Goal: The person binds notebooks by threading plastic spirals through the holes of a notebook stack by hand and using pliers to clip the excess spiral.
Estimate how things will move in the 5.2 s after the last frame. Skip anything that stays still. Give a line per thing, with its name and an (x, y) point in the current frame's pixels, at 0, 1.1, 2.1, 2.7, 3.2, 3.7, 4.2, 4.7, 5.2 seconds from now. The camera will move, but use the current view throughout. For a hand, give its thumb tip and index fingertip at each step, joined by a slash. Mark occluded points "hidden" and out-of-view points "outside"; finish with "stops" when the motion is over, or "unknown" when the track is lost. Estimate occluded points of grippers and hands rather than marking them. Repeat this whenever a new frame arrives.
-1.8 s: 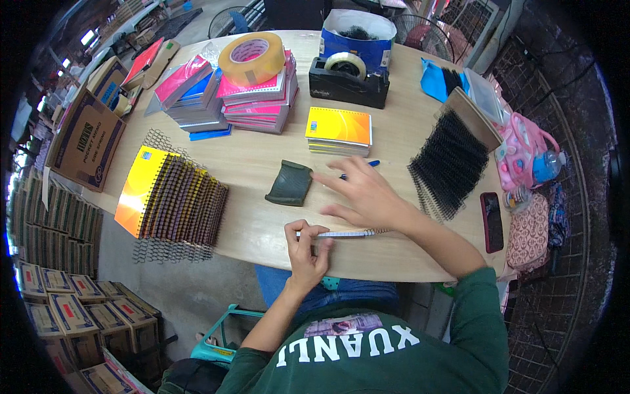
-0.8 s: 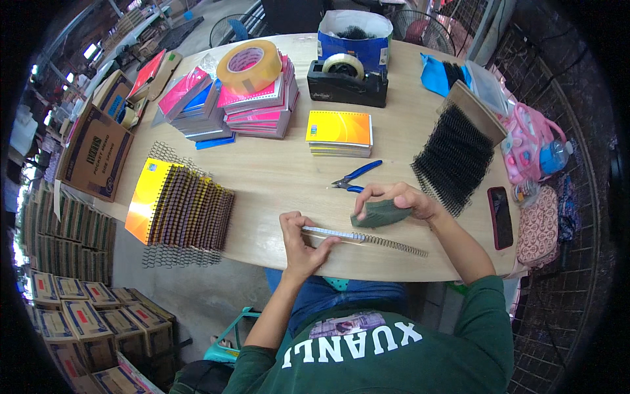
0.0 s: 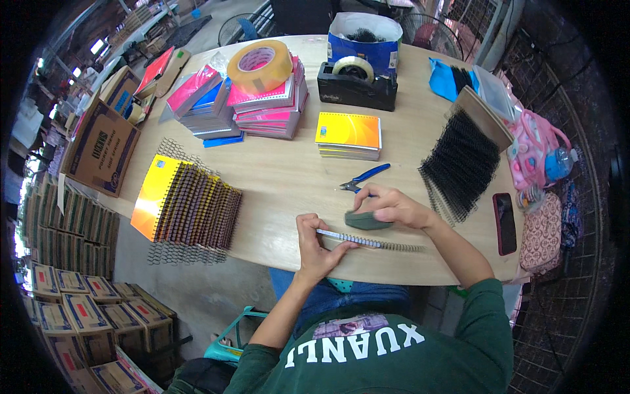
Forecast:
dark green rubber pad: (367, 220) (326, 206) stops
blue-handled pliers: (362, 182) (360, 188) (345, 223) (373, 196) (366, 183) (376, 178) stops
yellow-orange notebook: (348, 239) (343, 243) (341, 245) (159, 189) (150, 193) stops
yellow-orange notebook: (348, 130) (348, 130) (348, 130) (348, 130) (348, 130) (327, 145) (344, 234) stops
black plastic spiral: (379, 244) (354, 231) (348, 227) (148, 169) (138, 189) stops
black plastic spiral: hidden hidden hidden hidden hidden (440, 188) (396, 216) (404, 220) (401, 225)
left hand: (356, 243)/(324, 225) (317, 234)/(293, 206) (311, 234)/(299, 207) (133, 212)/(127, 196) (321, 132)/(303, 123) (302, 154)/(286, 125) (337, 236)/(334, 230) stops
right hand: (366, 229)/(354, 222) (368, 199)/(370, 173) (368, 219)/(364, 197) (387, 199)/(387, 182) (393, 181)/(398, 172) (436, 194)/(442, 189) (395, 222)/(387, 213) (387, 231)/(383, 224) (374, 236)/(375, 225)

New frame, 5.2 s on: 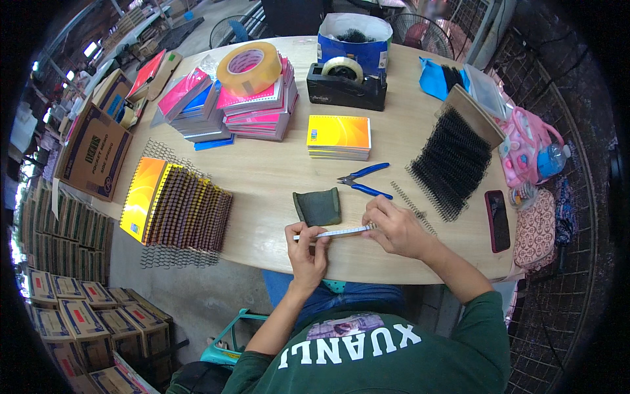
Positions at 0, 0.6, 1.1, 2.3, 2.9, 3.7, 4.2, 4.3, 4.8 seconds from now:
dark green rubber pad: (317, 208) (325, 196) (362, 227) (331, 218) (319, 219) stops
blue-handled pliers: (362, 180) (362, 180) (362, 180) (362, 180) (363, 182) (338, 214) (374, 182) (372, 188) (361, 192)
yellow-orange notebook: (333, 232) (332, 236) (331, 239) (337, 239) (329, 245) (329, 246) (111, 231) (123, 219) (150, 209)
black plastic spiral: (392, 226) (381, 234) (382, 250) (356, 236) (341, 233) (339, 229) (112, 221) (126, 201) (163, 199)
left hand: (325, 235)/(322, 231) (338, 241)/(309, 232) (336, 241)/(307, 228) (309, 232)/(286, 214) (301, 232)/(276, 208) (305, 227)/(274, 203) (62, 208)/(65, 193) (110, 148)/(112, 146) (165, 158)/(170, 156)
right hand: (365, 236)/(366, 226) (329, 216)/(323, 190) (375, 227)/(364, 223) (330, 222)/(323, 220) (369, 195)/(369, 171) (345, 222)/(335, 205) (379, 193)/(377, 175) (377, 198)/(375, 180) (364, 203)/(362, 182)

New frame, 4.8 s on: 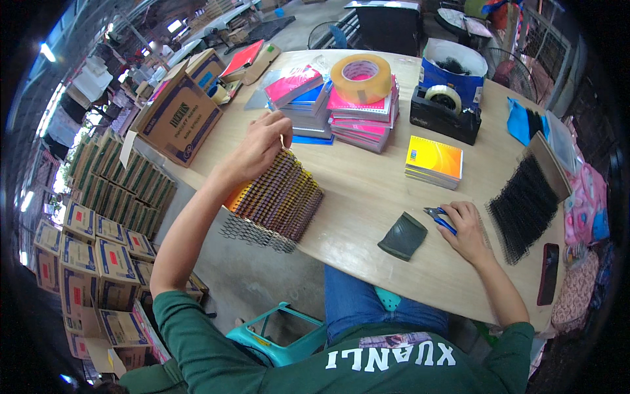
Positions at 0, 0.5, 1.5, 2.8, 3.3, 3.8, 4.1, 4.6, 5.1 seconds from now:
dark green rubber pad: (403, 236) (403, 236) (403, 236) (403, 236) (399, 203) (437, 228) (431, 239) (446, 237) (436, 240)
blue-handled pliers: (440, 218) (429, 205) stops
yellow-orange notebook: (246, 182) (244, 167) stops
yellow-orange notebook: (434, 157) (434, 157) (411, 243) (408, 243) (396, 249) (402, 247) (404, 250) stops
black plastic spiral: hidden hidden (471, 240) (469, 246) (445, 257) (457, 260) (449, 267) (454, 261) (443, 261)
left hand: (276, 140)/(282, 139) (413, 141)/(393, 133) (401, 241)/(398, 228) (402, 243)/(400, 239) (383, 247)/(377, 243) (403, 248)/(386, 237) (403, 252)/(386, 239) (406, 251)/(387, 237) (411, 253)/(390, 237)
right hand: (443, 229)/(446, 209) (451, 215)/(459, 201) (454, 241)/(452, 236) (436, 250)/(437, 230) (386, 193)/(381, 178) (432, 228)/(421, 228) (436, 244)/(434, 234) (447, 238)/(436, 239) (442, 247)/(432, 243)

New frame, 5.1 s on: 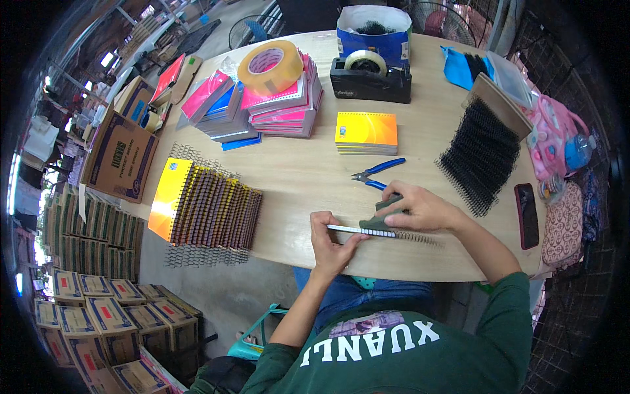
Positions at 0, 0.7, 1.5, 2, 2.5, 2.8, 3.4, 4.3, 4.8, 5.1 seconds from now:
dark green rubber pad: (382, 217) (364, 210) (346, 201) stops
blue-handled pliers: (376, 175) (376, 175) (376, 178) (393, 177) (387, 175) (372, 199) (357, 215) (406, 185) (403, 167) (414, 170)
yellow-orange notebook: (361, 231) (362, 234) (356, 237) (365, 239) (366, 240) (362, 244) (356, 241) (174, 195) (165, 199) (165, 199)
black plastic spiral: (399, 235) (380, 231) (365, 225) (371, 223) (376, 223) (371, 229) (362, 224) (161, 180) (153, 191) (153, 191)
left hand: (364, 233)/(336, 224) (334, 229)/(316, 212) (326, 229)/(299, 204) (346, 226)/(315, 196) (338, 226)/(303, 195) (334, 227)/(299, 197) (332, 224)/(293, 197) (147, 219)/(141, 209) (341, 125)/(320, 117) (335, 126)/(322, 124)
right hand: (392, 222)/(383, 219) (371, 212)/(364, 214) (377, 197)/(375, 173) (357, 224)/(354, 212) (395, 182)/(397, 158) (383, 210)/(378, 182) (367, 222)/(361, 204) (412, 192)/(413, 173) (409, 179)/(413, 165) (449, 176)/(456, 174)

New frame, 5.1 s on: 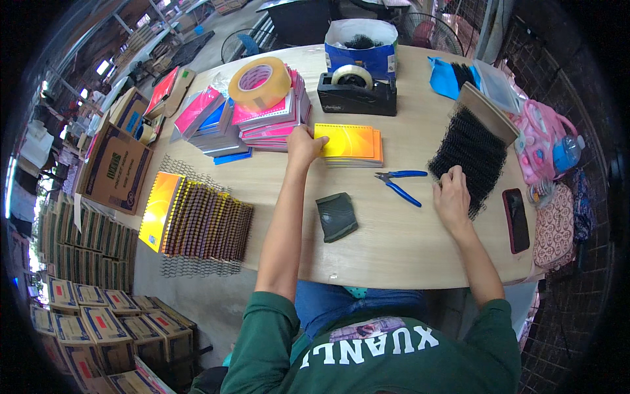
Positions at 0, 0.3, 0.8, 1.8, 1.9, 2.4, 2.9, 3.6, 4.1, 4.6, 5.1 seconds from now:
dark green rubber pad: (337, 217) (337, 217) (337, 217) (337, 217) (337, 217) (324, 219) (326, 222) (365, 234) (359, 213) (338, 220) (347, 225)
yellow-orange notebook: (345, 141) (387, 252) (352, 246) (349, 242) (349, 243) (348, 244) (341, 254) (345, 242) (346, 239) (355, 243) (353, 247)
black plastic spiral: hidden (449, 184) (411, 218) (409, 233) (412, 226) (402, 240) (399, 258) (387, 252) (373, 240) (367, 237) (364, 231)
left hand: (326, 139)/(313, 137) (353, 234)/(351, 197) (341, 244)/(338, 236) (339, 243)/(336, 238) (340, 243)/(337, 239) (353, 247)/(324, 240) (339, 259)/(313, 254) (347, 242)/(320, 230) (327, 234)/(307, 217) (328, 233)/(307, 211) (326, 238)/(300, 211)
right hand: (437, 186)/(444, 183) (445, 187)/(444, 175) (396, 226)/(389, 220) (381, 247)/(381, 233) (381, 247)/(383, 234) (317, 228)/(328, 209) (327, 237)/(331, 205) (368, 232)/(367, 227) (356, 219)/(356, 214) (340, 224)/(343, 218) (400, 196)/(403, 175)

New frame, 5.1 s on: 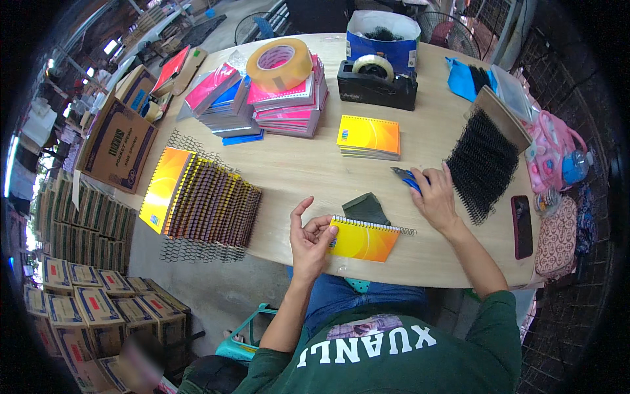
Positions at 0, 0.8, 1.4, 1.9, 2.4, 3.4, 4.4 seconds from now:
blue-handled pliers: (408, 178) (378, 224) (409, 196) (415, 190) (402, 187) stops
yellow-orange notebook: (363, 240) (368, 247) (165, 196) (162, 183) stops
yellow-orange notebook: (368, 134) (368, 134) (368, 134) (368, 134) (367, 133) (366, 230) (372, 229)
black plastic spiral: (373, 225) (382, 236) (181, 196) (178, 194) stops
black plastic spiral: hidden hidden hidden hidden hidden (444, 191) (426, 228)
left hand: (336, 229)/(310, 199) (342, 230)/(319, 200) (180, 149)/(178, 149) (194, 159)/(197, 132) (349, 129)/(332, 127) (360, 230)/(346, 222) (363, 232)/(349, 225)
right hand: (411, 192)/(416, 171) (385, 239)/(379, 219) (414, 204)/(412, 186) (415, 198)/(417, 177) (435, 179)/(446, 168) (442, 196)/(439, 187) (410, 235)/(409, 227)

